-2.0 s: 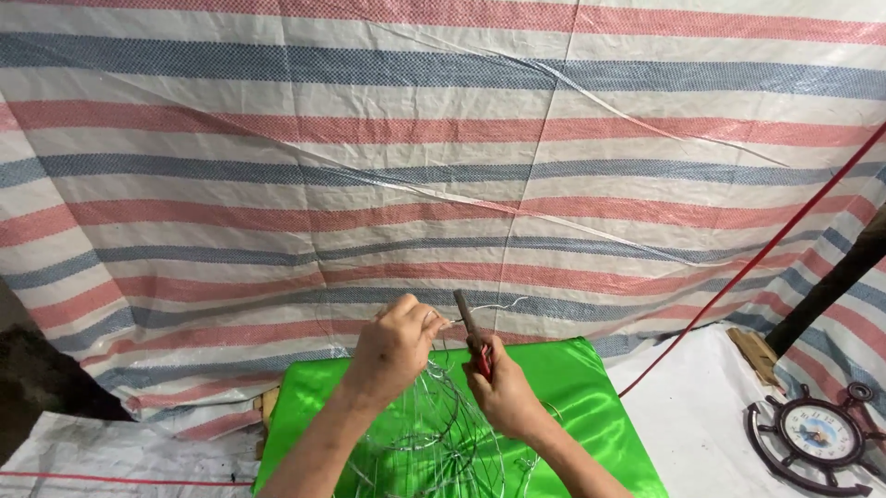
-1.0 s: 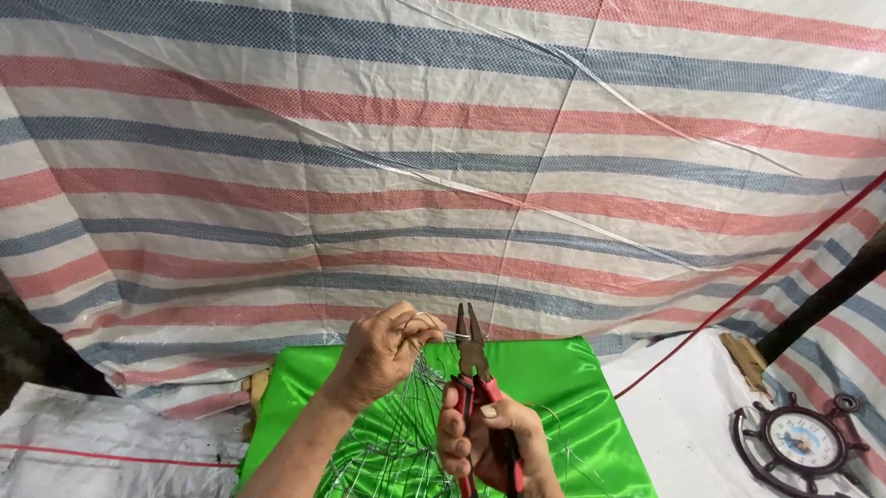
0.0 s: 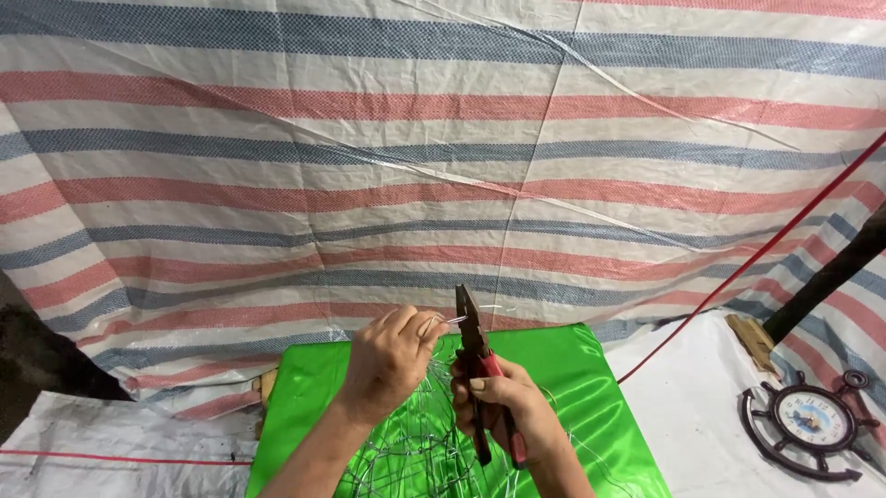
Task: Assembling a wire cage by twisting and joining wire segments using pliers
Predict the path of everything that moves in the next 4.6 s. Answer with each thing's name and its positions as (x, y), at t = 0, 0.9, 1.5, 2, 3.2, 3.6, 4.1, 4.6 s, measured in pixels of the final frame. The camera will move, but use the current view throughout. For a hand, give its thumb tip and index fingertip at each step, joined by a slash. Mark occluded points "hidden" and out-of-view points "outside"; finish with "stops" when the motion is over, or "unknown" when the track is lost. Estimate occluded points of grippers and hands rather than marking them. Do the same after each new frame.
red-handled pliers: (480, 360) (484, 328) (479, 359) (488, 328) (502, 329) (526, 417) (551, 436) (571, 450)
silver wire cage: (415, 445) (425, 429) (412, 433) (420, 434) (430, 427) (437, 441) (440, 432) (445, 436)
left hand: (444, 327)/(432, 326) (447, 316)/(435, 327) (440, 324)/(430, 324) (448, 320)/(439, 324) (455, 322)/(446, 328) (457, 328)/(450, 317) (455, 332)/(440, 311) (452, 340)/(430, 301)
right hand: (471, 388)/(455, 373) (495, 348)/(497, 334) (486, 382)/(455, 376) (491, 350)/(492, 340) (504, 354)/(509, 336) (517, 426)/(511, 425) (552, 456)/(557, 453) (567, 468)/(537, 460)

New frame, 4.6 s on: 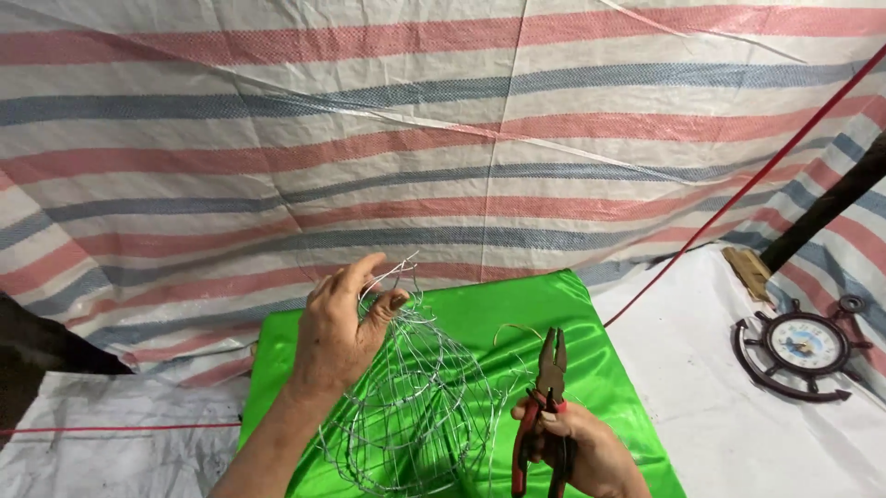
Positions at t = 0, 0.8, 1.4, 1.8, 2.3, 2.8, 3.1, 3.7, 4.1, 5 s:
red-handled pliers: (547, 398) (488, 275) (454, 255) (450, 250) (453, 256) (391, 437) (376, 433) (367, 439) (384, 434) (468, 370)
silver wire cage: (404, 401) (407, 399) (400, 389) (400, 391) (399, 387) (381, 379) (379, 379) (407, 372) (406, 367) (397, 386)
left hand: (405, 302)/(383, 261) (413, 300)/(400, 248) (404, 314)/(406, 266) (377, 317)/(387, 276) (366, 315)/(371, 290) (363, 311)/(369, 300) (352, 306)/(354, 295) (412, 282)/(393, 255) (380, 251)/(405, 246) (383, 258)/(404, 255)
right hand: (542, 417)/(514, 411) (466, 305)/(471, 283) (432, 291)/(434, 271) (434, 282)/(433, 263) (446, 279)/(443, 265) (405, 414)/(400, 406) (400, 414)/(392, 406) (380, 411)/(386, 414) (394, 422)/(390, 402) (456, 406)/(426, 381)

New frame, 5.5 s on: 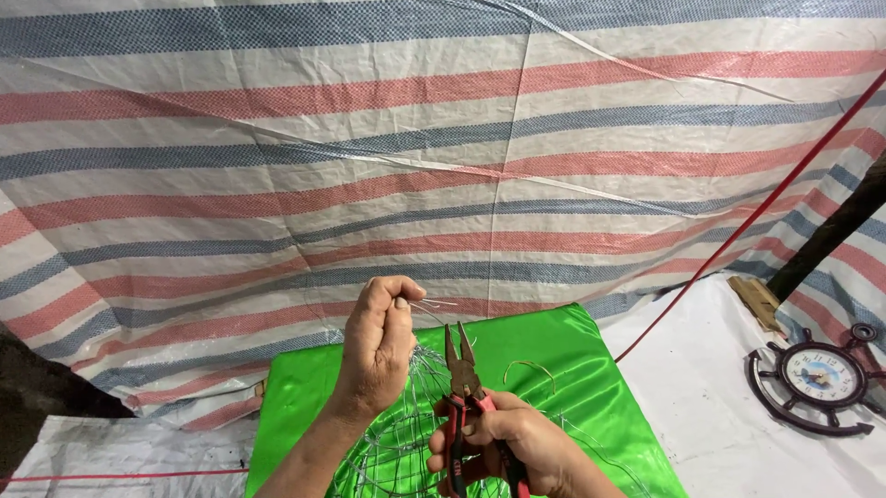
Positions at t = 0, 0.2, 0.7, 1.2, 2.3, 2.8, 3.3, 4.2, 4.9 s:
red-handled pliers: (469, 398) (463, 399) (457, 386) (457, 383) (453, 362) (453, 323) (466, 360) (469, 312) (469, 370)
silver wire cage: (408, 436) (405, 439) (398, 442) (397, 441) (397, 442) (419, 436) (407, 439) (430, 426) (399, 432)
left hand: (401, 305)/(422, 302) (402, 306)/(422, 303) (401, 307)/(422, 305) (401, 307)/(421, 306) (401, 310)/(422, 310) (402, 307)/(422, 303) (390, 313)/(410, 299) (443, 322)/(454, 308) (389, 338)/(408, 336)
right hand: (473, 443)/(441, 419) (467, 442)/(440, 421) (456, 424)/(427, 405) (456, 426)/(431, 402) (436, 385)/(440, 379) (462, 341)/(469, 343) (446, 379)/(453, 367) (488, 338)/(487, 332) (460, 402)/(451, 401)

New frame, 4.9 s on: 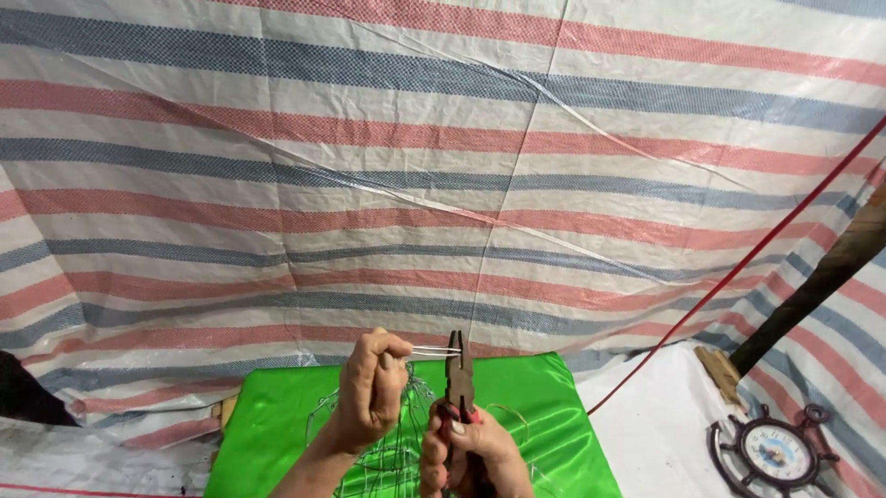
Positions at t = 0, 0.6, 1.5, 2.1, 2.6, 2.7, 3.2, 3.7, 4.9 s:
red-handled pliers: (460, 401) (463, 378) (423, 422) (450, 356) (449, 410) (441, 412) (443, 384) (445, 334) (459, 371)
silver wire cage: (390, 454) (408, 460) (367, 445) (393, 453) (376, 475) (369, 477) (370, 464) (397, 457) (384, 450)
left hand: (391, 360)/(409, 360) (427, 366)/(439, 345) (353, 379)/(356, 347) (417, 355)/(424, 341) (399, 376)/(413, 365) (384, 375)/(399, 361) (403, 378)/(403, 362) (416, 348)/(417, 350) (423, 362)/(421, 356)
right hand: (449, 431)/(439, 430) (450, 396)/(461, 387) (419, 452)/(404, 447) (459, 376)/(465, 378) (427, 424)/(431, 417) (422, 432)/(421, 429) (423, 408)/(427, 404) (447, 362)/(455, 355) (436, 384)/(445, 374)

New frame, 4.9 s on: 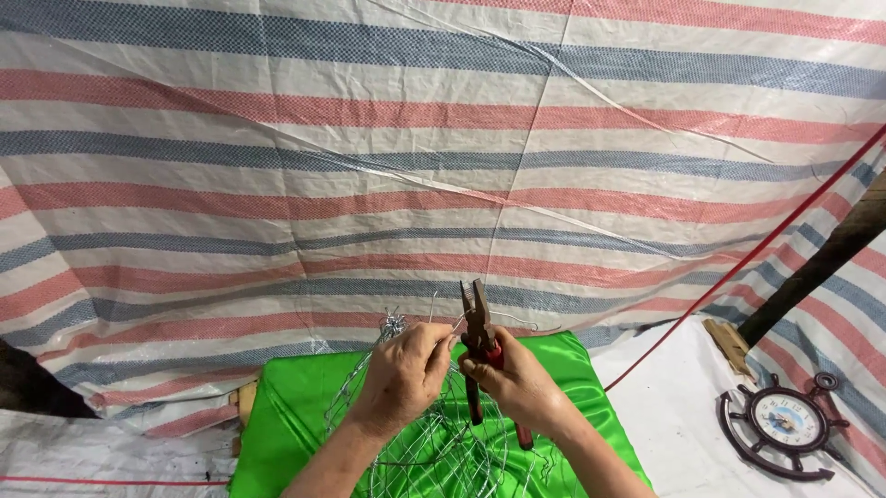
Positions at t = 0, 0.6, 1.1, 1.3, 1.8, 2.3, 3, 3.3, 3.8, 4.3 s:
red-handled pliers: (483, 349) (484, 349) (485, 348) (487, 344) (487, 341) (487, 358) (520, 379) (496, 399) (502, 335) (497, 405)
left hand: (448, 342)/(446, 336) (450, 341)/(450, 337) (451, 341)/(452, 338) (453, 339)/(454, 336) (456, 342)/(456, 334) (444, 342)/(445, 340) (461, 353)/(458, 361) (450, 364)/(452, 363) (472, 338)/(466, 354) (456, 371)/(460, 370)
right hand: (461, 362)/(469, 353) (466, 361)/(475, 354) (469, 359)/(479, 355) (474, 357)/(482, 348) (473, 354)/(478, 347) (472, 379)/(474, 369) (486, 383)/(493, 375) (473, 412)/(474, 419) (520, 348)/(518, 346) (483, 415)/(476, 415)

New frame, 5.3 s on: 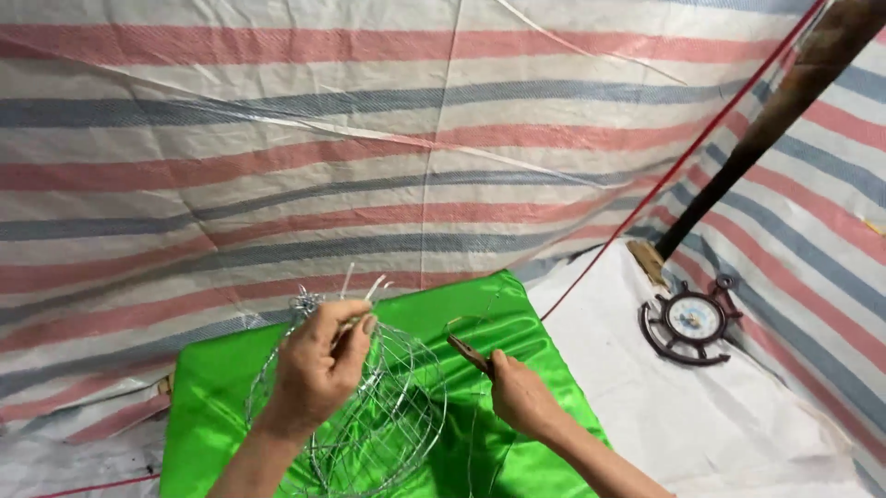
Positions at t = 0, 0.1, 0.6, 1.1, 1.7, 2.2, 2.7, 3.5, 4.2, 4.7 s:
red-handled pliers: (479, 362) (483, 373) (488, 412) (440, 459) (440, 459) hidden hidden hidden hidden hidden
silver wire cage: (357, 401) (359, 401) (365, 396) (354, 427) (329, 402) (327, 401) (352, 385) (347, 367) (355, 385) (377, 400)
left hand: (370, 327)/(366, 313) (371, 328)/(364, 300) (377, 325)/(360, 285) (386, 338)/(332, 262) (383, 350)/(344, 272) (347, 336)/(343, 289) (349, 412)/(306, 298) (382, 361)/(329, 301) (384, 356)/(326, 295) (365, 344)/(335, 309)
right hand: (496, 373)/(498, 377) (488, 395)/(496, 393) (520, 434)/(502, 426) (435, 335)/(380, 301) (379, 321)/(377, 326) (383, 328)/(361, 297) (381, 352)/(396, 340) (316, 281)/(313, 265) (330, 311)/(342, 299) (368, 304)/(373, 250)

